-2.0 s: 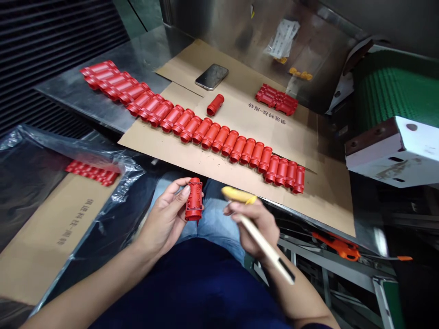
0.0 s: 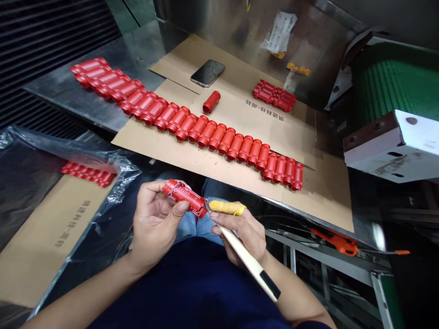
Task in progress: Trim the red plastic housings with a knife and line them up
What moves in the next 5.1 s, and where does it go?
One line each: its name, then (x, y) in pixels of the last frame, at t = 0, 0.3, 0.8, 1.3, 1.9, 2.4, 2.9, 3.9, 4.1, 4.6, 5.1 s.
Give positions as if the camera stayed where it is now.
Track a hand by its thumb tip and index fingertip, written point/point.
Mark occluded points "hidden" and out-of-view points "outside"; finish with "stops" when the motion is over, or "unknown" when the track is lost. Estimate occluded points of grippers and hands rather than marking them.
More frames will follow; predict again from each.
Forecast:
red plastic housing: (185, 198) (185, 198) (184, 198) (188, 198) (185, 197) (192, 199) (191, 197) (186, 199) (190, 198) (192, 203) (192, 203)
cream-handled trimming knife: (244, 254) (244, 254) (241, 260) (250, 224) (249, 247) (238, 258) (258, 224) (239, 262) (255, 263) (235, 245) (235, 249)
left hand: (190, 198)/(174, 189) (190, 199)/(174, 191) (188, 197)/(171, 190) (191, 195)/(178, 188) (187, 194)/(175, 187) (193, 189)/(187, 188) (190, 198)/(180, 187) (191, 198)/(178, 190) (190, 192)/(182, 189) (200, 209)/(192, 205) (202, 213)/(192, 207)
right hand: (216, 227)/(209, 215) (216, 227)/(210, 217) (214, 228)/(205, 220) (220, 222)/(216, 213) (217, 227)/(211, 219) (213, 226)/(203, 221) (226, 217)/(224, 208) (214, 228)/(206, 222) (213, 256)/(209, 251) (206, 223)/(201, 212) (209, 223)/(203, 216)

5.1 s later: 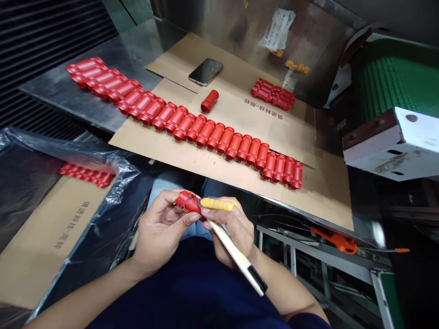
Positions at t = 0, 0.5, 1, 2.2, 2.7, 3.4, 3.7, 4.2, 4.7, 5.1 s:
red plastic housing: (191, 204) (195, 210) (184, 207) (183, 199) (182, 206) (185, 201) (184, 210) (185, 214) stops
cream-handled trimming knife: (233, 249) (255, 242) (247, 218) (239, 258) (247, 247) (254, 237) (244, 248) (240, 258) (245, 262) (243, 258)
left hand: (201, 213)/(190, 207) (194, 209)/(183, 193) (192, 214)/(190, 192) (190, 198)/(189, 200) (195, 211)/(183, 197) (190, 203)/(189, 194) (199, 214)/(193, 199) (197, 216)/(195, 203) stops
right hand: (207, 223)/(201, 216) (224, 213)/(219, 206) (208, 211)/(212, 213) (212, 224)/(202, 215) (217, 221)/(211, 210) (223, 209)/(219, 201) (214, 223)/(207, 214) (207, 227)/(198, 215) (213, 231)/(204, 218) (210, 230)/(201, 218)

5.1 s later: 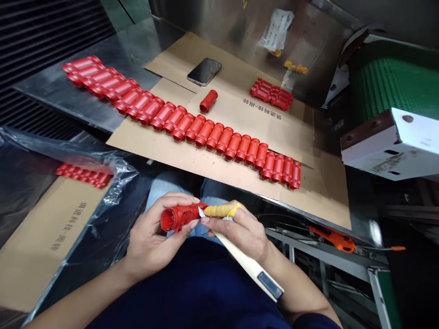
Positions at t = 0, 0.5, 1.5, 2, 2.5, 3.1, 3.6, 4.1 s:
red plastic housing: (184, 216) (189, 207) (190, 208) (193, 215) (193, 213) (186, 213) (192, 212) hidden
cream-handled trimming knife: (243, 259) (254, 244) (239, 260) (231, 265) (245, 247) (261, 226) (270, 225) (288, 221)
left hand: (195, 219)/(193, 206) (197, 213)/(188, 185) (192, 194)/(203, 183) (197, 197)/(208, 195) (197, 197)/(206, 195) (188, 195)/(201, 186) (188, 200)/(194, 184) unknown
right hand: (209, 230)/(200, 218) (216, 227)/(212, 221) (201, 245)/(191, 233) (192, 245)/(180, 237) unknown

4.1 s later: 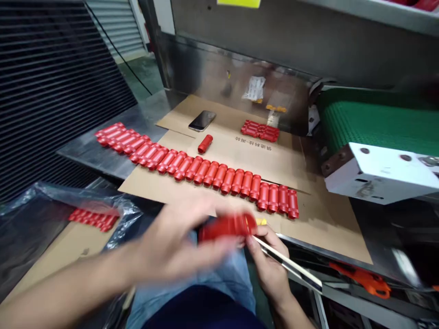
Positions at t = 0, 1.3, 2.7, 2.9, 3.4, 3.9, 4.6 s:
red plastic housing: hidden (218, 220) (186, 233) stops
cream-handled trimming knife: (283, 259) (269, 226) (239, 303) (236, 303) (236, 299) (229, 310) (243, 279)
right hand: (247, 235)/(243, 233) (238, 218)/(238, 227) (210, 278)/(203, 262) (203, 283)/(195, 268) (202, 281)/(194, 267) (198, 282)/(189, 270) (216, 253)/(212, 244)

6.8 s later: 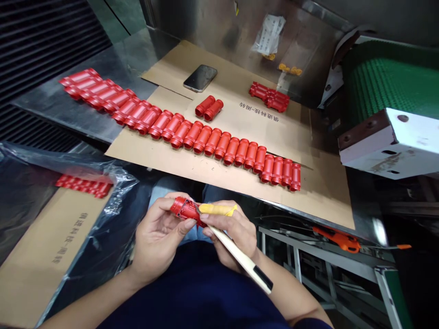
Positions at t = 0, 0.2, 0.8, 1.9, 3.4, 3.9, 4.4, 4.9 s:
red plastic housing: (188, 210) (187, 210) (197, 215) (180, 210) (187, 212) (185, 209) (188, 209) (188, 212)
cream-handled trimming knife: (236, 251) (236, 251) (269, 209) (243, 252) (247, 220) (254, 245) (240, 259) (250, 263)
left hand: (195, 217)/(187, 212) (195, 218)/(187, 213) (194, 218)/(187, 204) (191, 211)/(190, 205) (197, 219)/(182, 191) (187, 212)/(178, 189) (185, 199)/(191, 186) (186, 205)/(190, 189)
right hand: (207, 231)/(199, 219) (205, 232)/(199, 218) (245, 205)/(240, 195) (208, 235)/(203, 220) (217, 223)/(212, 214) (223, 227)/(218, 215) (206, 249)/(198, 236) (212, 243)/(205, 236)

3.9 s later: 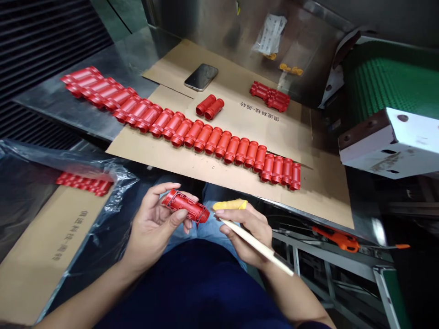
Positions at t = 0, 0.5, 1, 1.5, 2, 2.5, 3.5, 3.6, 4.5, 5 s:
red plastic housing: (186, 207) (189, 206) (188, 209) (195, 217) (196, 218) (195, 219) (197, 228) (197, 228) (195, 224) (191, 224)
cream-handled trimming knife: (254, 242) (240, 256) (250, 260) (241, 243) (239, 245) (245, 251) (250, 232) (251, 232) (249, 241) (241, 211)
left hand: (188, 209)/(178, 187) (185, 197)/(191, 185) (186, 202)/(190, 187) (199, 218)/(192, 200) (199, 220)/(193, 201) (200, 223)/(192, 203) (198, 225)/(197, 204) (198, 225)/(196, 204) (197, 221)/(193, 199) (186, 215)/(188, 194)
right hand: (223, 224)/(218, 212) (206, 246)/(198, 233) (212, 240)/(205, 233) (210, 224)/(203, 213) (209, 225)/(202, 214) (212, 227)/(205, 219) (215, 219)/(207, 215) (215, 219)/(207, 215) (209, 225)/(204, 216) (232, 224)/(222, 224)

